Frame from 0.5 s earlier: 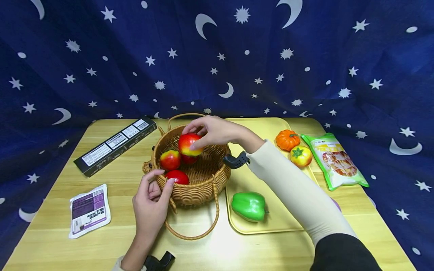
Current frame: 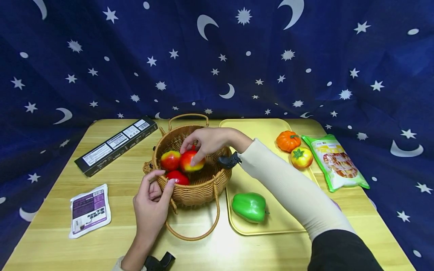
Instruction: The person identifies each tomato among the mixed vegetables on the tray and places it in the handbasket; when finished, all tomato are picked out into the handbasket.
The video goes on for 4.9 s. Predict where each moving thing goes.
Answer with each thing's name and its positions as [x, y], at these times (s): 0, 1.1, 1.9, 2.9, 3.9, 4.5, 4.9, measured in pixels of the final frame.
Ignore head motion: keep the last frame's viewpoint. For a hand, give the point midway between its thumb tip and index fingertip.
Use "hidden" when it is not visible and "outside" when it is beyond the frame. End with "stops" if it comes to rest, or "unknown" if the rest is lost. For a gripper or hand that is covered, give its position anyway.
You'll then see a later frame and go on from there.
red and yellow tomato: [192, 160] [199, 183] stops
yellow tomato with green leaves: [302, 157] [302, 157] [302, 157] [302, 157] [302, 152] [296, 139] [285, 131]
right hand: [190, 161] [242, 126] [306, 136] [312, 152] [312, 147] [304, 134] [293, 126]

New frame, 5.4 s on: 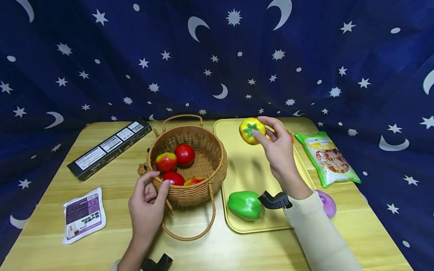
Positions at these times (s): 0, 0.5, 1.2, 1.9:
yellow tomato with green leaves: [252, 131] [227, 127] [194, 138] [183, 151]
right hand: [261, 124] [233, 121] [194, 132] [181, 147]

